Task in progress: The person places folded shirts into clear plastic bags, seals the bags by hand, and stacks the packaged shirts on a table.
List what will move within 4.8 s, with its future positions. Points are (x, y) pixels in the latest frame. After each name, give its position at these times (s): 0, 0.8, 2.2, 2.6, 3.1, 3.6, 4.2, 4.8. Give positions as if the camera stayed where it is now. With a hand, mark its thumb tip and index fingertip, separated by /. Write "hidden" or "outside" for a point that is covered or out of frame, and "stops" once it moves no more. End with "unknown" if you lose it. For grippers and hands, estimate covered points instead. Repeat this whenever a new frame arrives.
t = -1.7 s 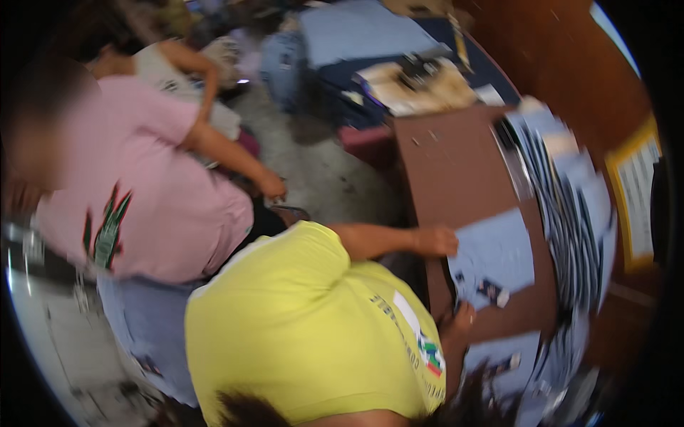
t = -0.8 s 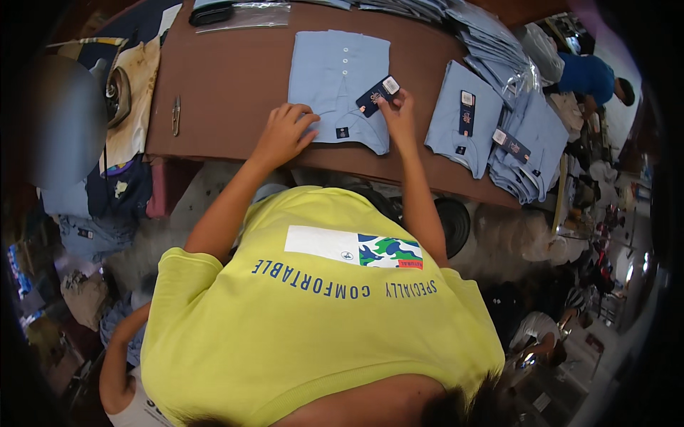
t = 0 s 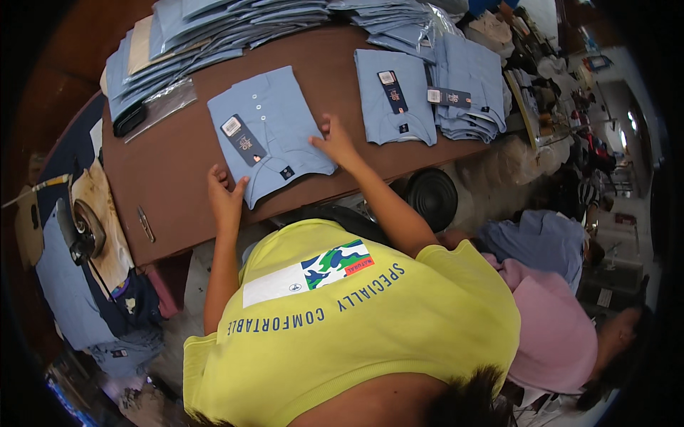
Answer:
light blue shirt packed in plastic: (390, 15) (390, 15) (390, 15) (390, 15) (390, 15) (380, 2) (350, 55) (170, 181)
left hand: (246, 179)/(216, 166) (254, 187)/(225, 168) (421, 57)/(423, 49) (421, 48)/(431, 35) (375, 1)/outside (378, 14)/(377, 13) (271, 22)/(262, 15) (135, 195)/(123, 193)
right hand: (309, 141)/(324, 116) (310, 163)/(321, 142) (504, 120)/(503, 118) (508, 118)/(507, 115) (485, 117)/(483, 114) (459, 149)/(456, 145) (411, 154)/(407, 150) (321, 145)/(321, 134)

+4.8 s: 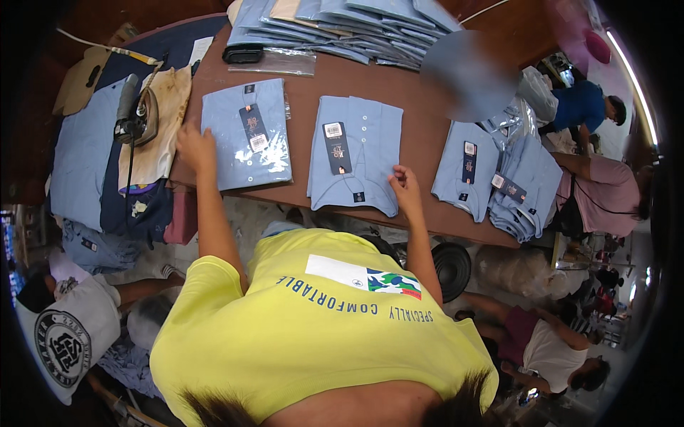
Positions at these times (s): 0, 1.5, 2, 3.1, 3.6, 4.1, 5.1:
light blue shirt packed in plastic: (247, 133) (229, 137) stops
bundle of clear plastic bags: hidden hidden hidden (489, 141) (486, 139) (483, 136) (504, 100)
left hand: (206, 125)/(196, 117) (424, 172)/(421, 157) (435, 162)/(435, 146) (480, 141)/(477, 134) (490, 135)/(477, 131) (490, 132)/(482, 128) (487, 92)/(478, 83)
right hand: (390, 177)/(394, 168) (534, 157)/(533, 158) (531, 152)/(525, 153) (521, 133)/(522, 132) (540, 173)/(545, 170) stops

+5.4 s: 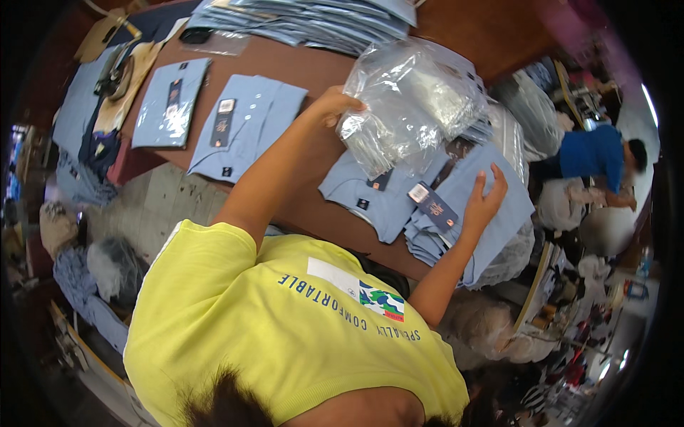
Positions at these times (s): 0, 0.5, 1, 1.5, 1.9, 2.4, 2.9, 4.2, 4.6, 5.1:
folded light blue shirt with tag: (244, 126) (244, 126) (244, 126) (244, 126) (262, 133) (282, 158) stops
bundle of clear plastic bags: (408, 107) (234, 89) (184, 94) (185, 97) (185, 97) (185, 97) (185, 101) (179, 97) stops
left hand: (366, 106)/(367, 97) (191, 107)/(198, 97) (160, 101)/(160, 90) (179, 120)/(181, 107) (219, 148)/(215, 121) (238, 168)/(238, 145) (175, 100)/(174, 91) (249, 107)/(254, 108) (241, 116)/(238, 99) (306, 120)/(315, 103)
right hand: (480, 172)/(492, 164) (285, 98)/(303, 90) (200, 94)/(213, 77) (299, 140)/(327, 141) (276, 158)/(296, 152) (304, 182)/(321, 175) (271, 139)/(283, 120) (335, 115)/(336, 116) (319, 148)/(332, 129) (321, 147)/(329, 137)

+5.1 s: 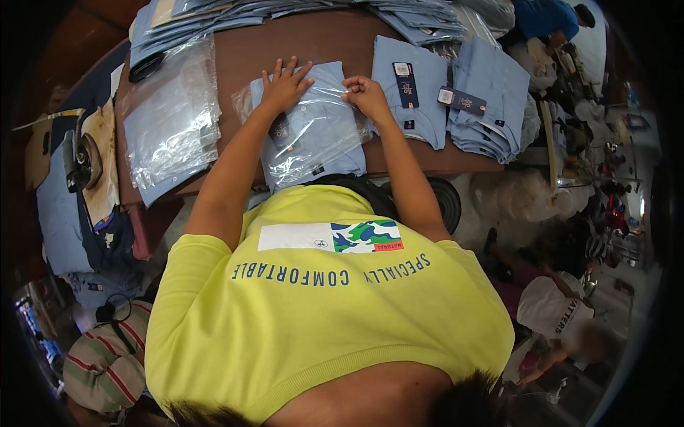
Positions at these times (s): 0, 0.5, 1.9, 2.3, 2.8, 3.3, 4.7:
single clear plastic bag: (305, 123) (303, 123) (302, 114) (301, 105) (309, 112) (308, 108) (303, 119)
black oblong tool: (146, 67) (146, 67) (146, 67) (146, 67) (148, 66) (143, 69) (162, 111)
left hand: (311, 81)/(309, 64) (313, 82)/(310, 64) (198, 115)/(174, 110) (167, 81)/(161, 74) (154, 72)/(149, 71) (155, 70)/(141, 74) (265, 126)/(254, 119)
right hand: (342, 97)/(343, 86) (342, 100)/(340, 93) (353, 104)/(355, 93) (351, 108)/(353, 97) (354, 113)/(354, 104) (352, 110)/(351, 103) (352, 110)/(350, 100)

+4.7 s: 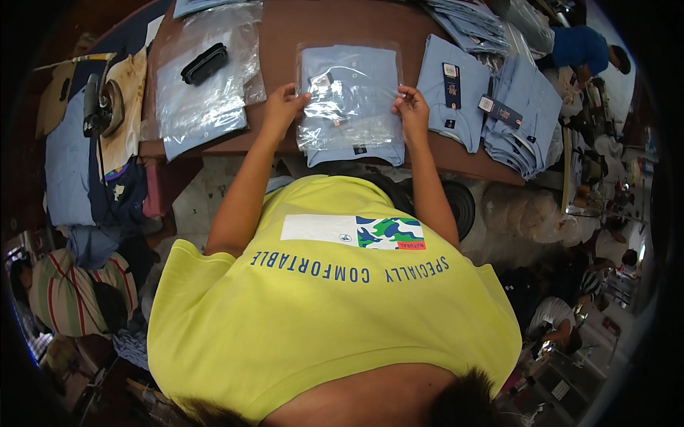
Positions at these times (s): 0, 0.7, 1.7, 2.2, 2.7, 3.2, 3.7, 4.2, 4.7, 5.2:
single clear plastic bag: (348, 98) (344, 101) (357, 64) (345, 77) (320, 83) (346, 98) (334, 92) (340, 83) (336, 56) outside
left hand: (310, 98)/(298, 89) (312, 95)/(305, 79) (336, 39)/(336, 41) (344, 101)/(340, 96) (342, 111)/(343, 94) (297, 78)/(281, 71) (320, 81)/(307, 68) (273, 76)/(255, 68) (236, 64)/(215, 65) outside
right hand: (397, 99)/(398, 89) (325, 47)/(323, 29) (391, 38)/(395, 32) (384, 115)/(396, 103) (356, 102)/(364, 94) (405, 106)/(399, 106) (359, 127)/(370, 86) (397, 70)/(396, 60) (413, 67)/(413, 59) outside

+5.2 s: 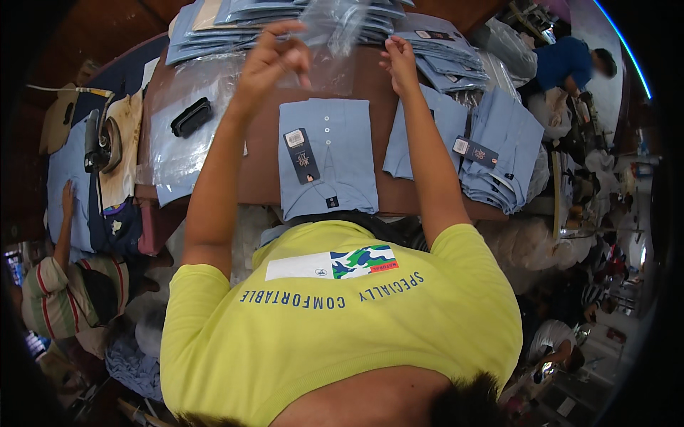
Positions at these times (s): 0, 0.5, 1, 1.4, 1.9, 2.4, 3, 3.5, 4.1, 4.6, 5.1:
single clear plastic bag: (333, 43) (306, 93) (309, 89) (321, 93) (323, 88) (321, 75) (325, 87) (322, 92) (324, 117) (324, 140) (322, 146)
left hand: (299, 56)/(305, 28) (313, 144)/(328, 135) (293, 128)/(280, 123) (286, 121)/(277, 124) (290, 114)/(277, 111) (287, 107)/(289, 94) (292, 111)/(287, 106) (278, 107)/(277, 110) (281, 168)/(275, 160) (277, 209)/(282, 185) (292, 211)/(300, 196)
right hand: (387, 41)/(392, 38) (371, 103)/(368, 96) (367, 119)/(363, 112) (371, 125)/(365, 97) (375, 109)/(371, 78) (363, 107)/(360, 91) (364, 141)/(366, 119) (357, 139)/(362, 112) (370, 177)/(371, 149) (382, 206)/(387, 177) (375, 198)/(365, 185)

